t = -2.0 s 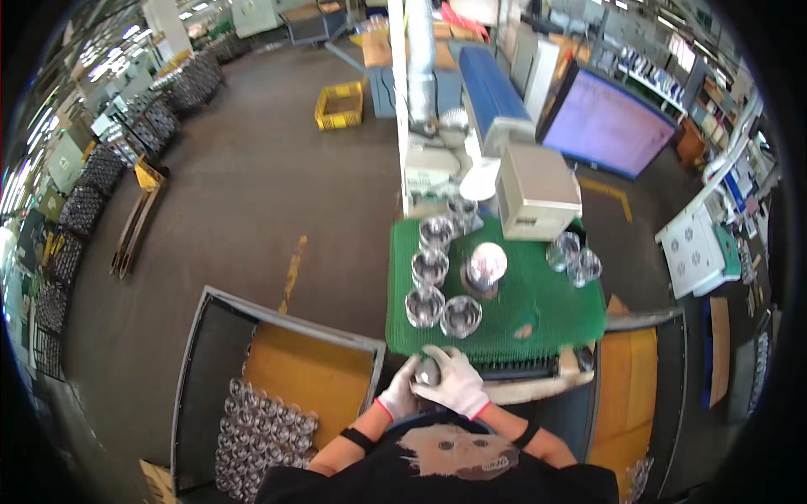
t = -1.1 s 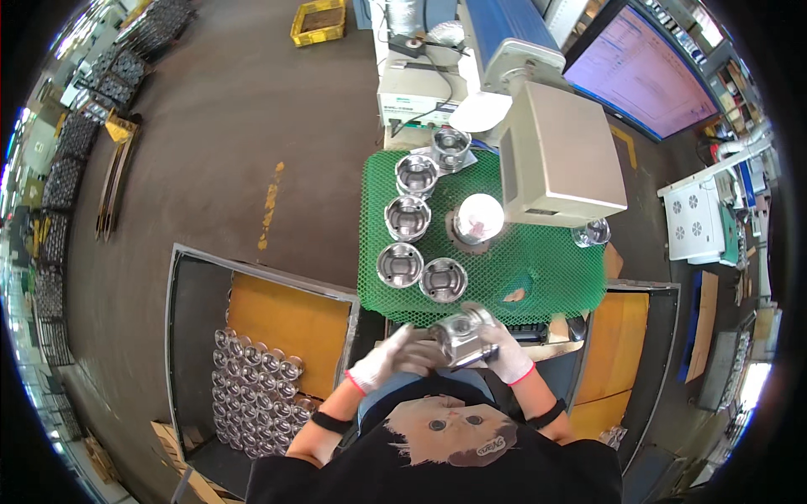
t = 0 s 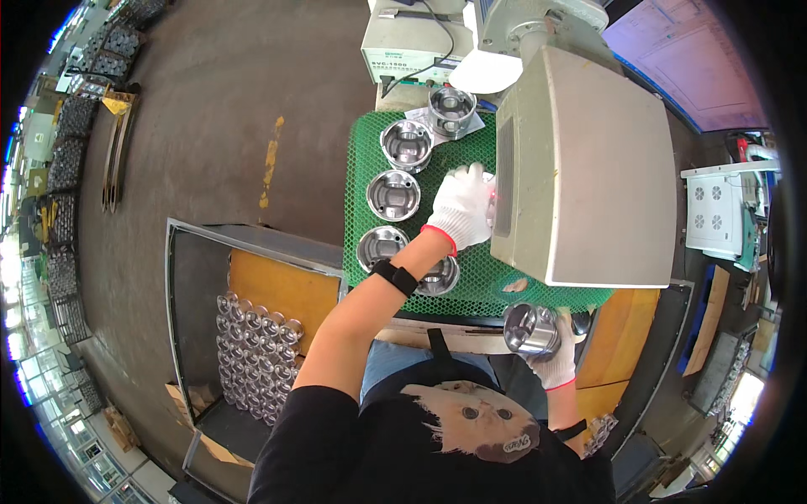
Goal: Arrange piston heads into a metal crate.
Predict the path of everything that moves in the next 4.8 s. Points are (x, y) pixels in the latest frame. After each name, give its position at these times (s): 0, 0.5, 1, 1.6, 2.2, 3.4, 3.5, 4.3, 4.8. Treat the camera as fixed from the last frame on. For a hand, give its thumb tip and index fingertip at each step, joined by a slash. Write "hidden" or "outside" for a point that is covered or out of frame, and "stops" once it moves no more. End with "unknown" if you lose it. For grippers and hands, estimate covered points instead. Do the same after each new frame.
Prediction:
silver piston head: (531, 330) (486, 198) (475, 201) (484, 205) (484, 205) (484, 205) (484, 205) (484, 205) hidden
silver piston head: (479, 202) (351, 280) (307, 375) (371, 344) (418, 295) (458, 350) (498, 374) hidden hidden
bunch of silver piston heads: (409, 261) (409, 261) (409, 261) (409, 261) (409, 261) (455, 315) (499, 340) (497, 345) (300, 358)
pair of silver piston heads: (400, 170) (400, 170) (400, 170) (400, 170) (400, 170) (400, 170) (411, 168) (334, 339) (278, 445)
left hand: (490, 212)/(489, 175) (349, 294)/(330, 242) (298, 370)/(306, 360) (357, 339)/(375, 322) (385, 295)/(419, 296) (369, 235)/(362, 209) (407, 186)/(414, 156) (346, 333)/(341, 321) (290, 441)/(282, 437)
right hand: (563, 317)/(544, 308) (471, 212)/(491, 174) (465, 198)/(474, 169) (474, 302)/(487, 281) (428, 305)/(436, 286) (451, 323)/(446, 316) (490, 347)/(489, 341) (498, 359)/(490, 342) (308, 355)/(299, 353)

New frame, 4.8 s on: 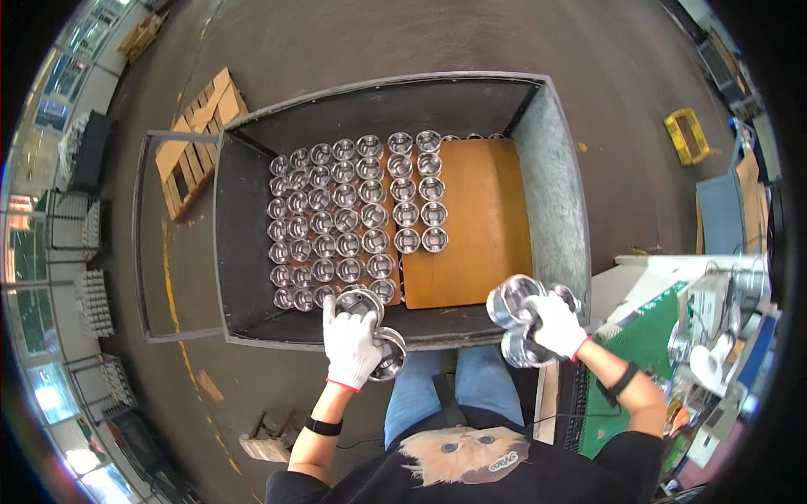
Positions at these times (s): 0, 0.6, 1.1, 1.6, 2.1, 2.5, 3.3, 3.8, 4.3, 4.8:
bunch of silver piston heads: (531, 319) (476, 174) (466, 155) (459, 166) (459, 166) (459, 166) (459, 166) (459, 166) hidden hidden
pair of silver piston heads: (372, 331) (443, 281) (467, 262) (473, 251) (469, 232) (471, 239) (485, 155) (478, 148) hidden hidden
left hand: (377, 337)/(375, 324) (448, 302)/(444, 289) (472, 274)/(476, 265) (475, 259)/(476, 254) (472, 252)/(471, 248) (443, 280)/(442, 265) (397, 344)/(388, 335) (393, 353)/(393, 345) (392, 317)/(386, 314) (463, 342)/(460, 328)
right hand: (536, 324)/(526, 310) (472, 178)/(469, 167) (470, 166)/(469, 149) (461, 204)/(448, 187) (483, 245)/(477, 233) (471, 250)/(467, 239) (490, 162)/(481, 150) (469, 231)/(463, 226) (422, 358)/(424, 343) (431, 500)/(434, 499)

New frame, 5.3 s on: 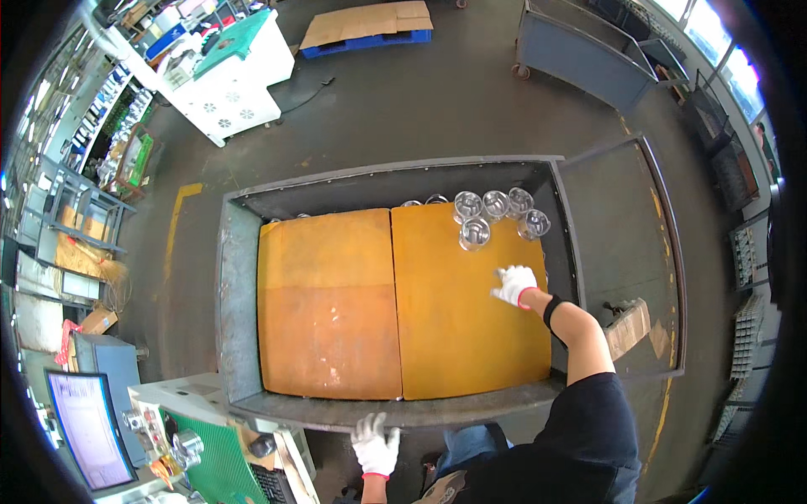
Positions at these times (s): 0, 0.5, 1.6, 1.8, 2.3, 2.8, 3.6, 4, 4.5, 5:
bunch of three piston heads: (478, 217) (477, 213) (464, 362) (412, 433) (250, 477) (219, 466) (214, 491) stops
pair of silver piston heads: (526, 214) (526, 214) (526, 214) (526, 214) (526, 214) (526, 214) (526, 214) (526, 214) (520, 214) (492, 263)
left hand: (395, 433)/(380, 419) (419, 439)/(406, 424) outside/(400, 502) outside outside outside/(433, 495) outside/(395, 500) (356, 451)/(360, 449) (366, 404)/(366, 405) (370, 441)/(372, 439)
right hand: (491, 293)/(497, 273) (479, 235)/(469, 211) (473, 354)/(458, 340) (424, 414)/(401, 406) (253, 467)/(242, 466) (224, 460)/(205, 455) (450, 413)/(449, 402) (508, 289)/(516, 273) (499, 231)/(508, 203) (479, 281)/(490, 261)

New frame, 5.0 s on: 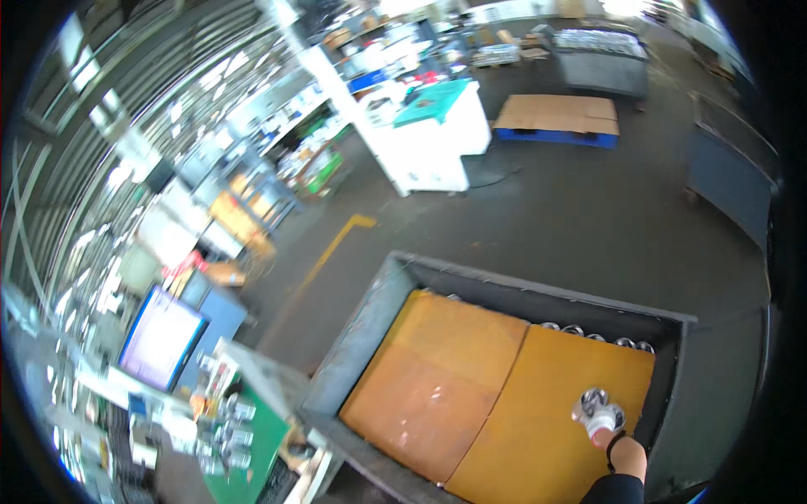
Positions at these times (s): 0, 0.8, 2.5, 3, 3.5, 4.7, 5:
silver piston head: (214, 456) (214, 456) (214, 456) (214, 456) (210, 476) outside outside
pair of silver piston heads: (598, 408) (297, 481) hidden hidden hidden hidden hidden
silver piston head: hidden hidden outside (261, 487) (234, 460) (210, 456) (210, 456)
left hand: (390, 497)/(393, 497) outside outside (221, 468)/(211, 459) (210, 474)/(215, 472) outside outside
right hand: (578, 420)/(598, 405) (318, 485)/(328, 477) outside (261, 473)/(267, 476) (238, 467)/(235, 448) outside/(267, 499) outside/(286, 503)

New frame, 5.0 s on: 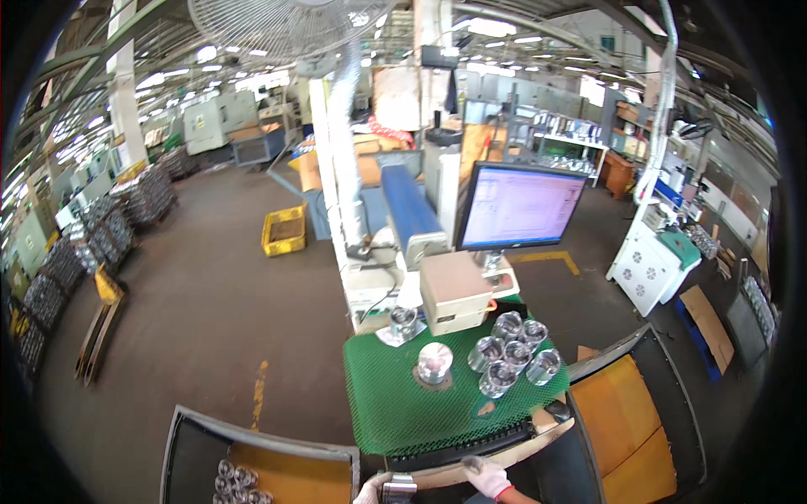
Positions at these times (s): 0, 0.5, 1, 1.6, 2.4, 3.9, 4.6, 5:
silver piston head: (398, 489) (459, 470) (407, 455) (383, 349) stops
silver piston head: (497, 379) (497, 379) (497, 379) (497, 379) (500, 378) (505, 435) (354, 489) (343, 475)
left hand: (386, 472)/(404, 476) (467, 483)/(448, 445) (330, 470)/(332, 460) outside (378, 465)/(381, 459) (467, 451)/(456, 444) (331, 479)/(363, 472) (311, 457)/(348, 451)
right hand: (463, 470)/(465, 462) (471, 449)/(448, 456) (416, 428)/(397, 441) (379, 361)/(379, 359) (488, 387)/(499, 382) (513, 417)/(498, 424) (379, 499)/(370, 470) (419, 475)/(417, 454)

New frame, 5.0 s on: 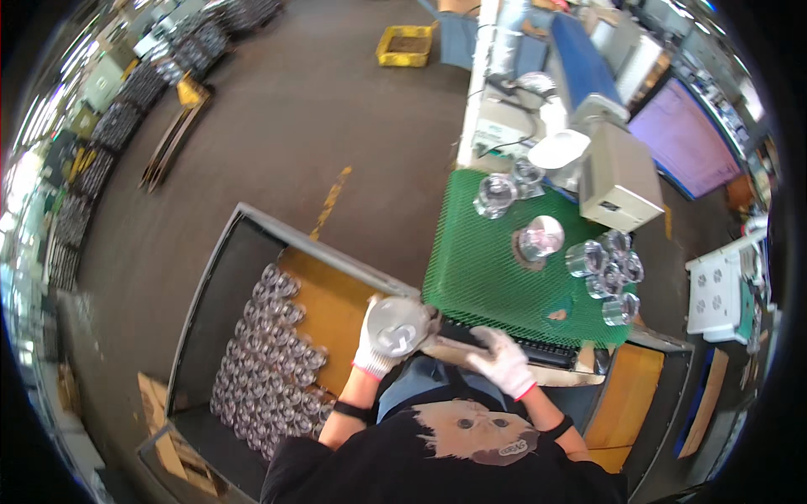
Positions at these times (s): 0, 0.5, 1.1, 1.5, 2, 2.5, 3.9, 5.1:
silver piston head: (540, 238) (540, 238) (540, 238) (540, 238) (535, 230) (380, 347) (458, 356) (468, 234)
silver piston head: (400, 326) (451, 333) (524, 343) (548, 358) (553, 334) (537, 237) (545, 244) (545, 244)
left hand: (372, 293)/(416, 300) (427, 298)/(453, 304) (356, 282)/(364, 287) (428, 208)/(404, 190) (543, 242)/(531, 213) (376, 340)/(372, 330) (445, 333)/(464, 334) (469, 300)/(473, 304)
right hand: (471, 357)/(479, 331) (446, 357)/(456, 297) (529, 339)/(523, 325) (560, 352)/(554, 347) (563, 325)/(562, 316) (525, 245)/(540, 217) (469, 356)/(461, 355) (608, 318)/(615, 318)

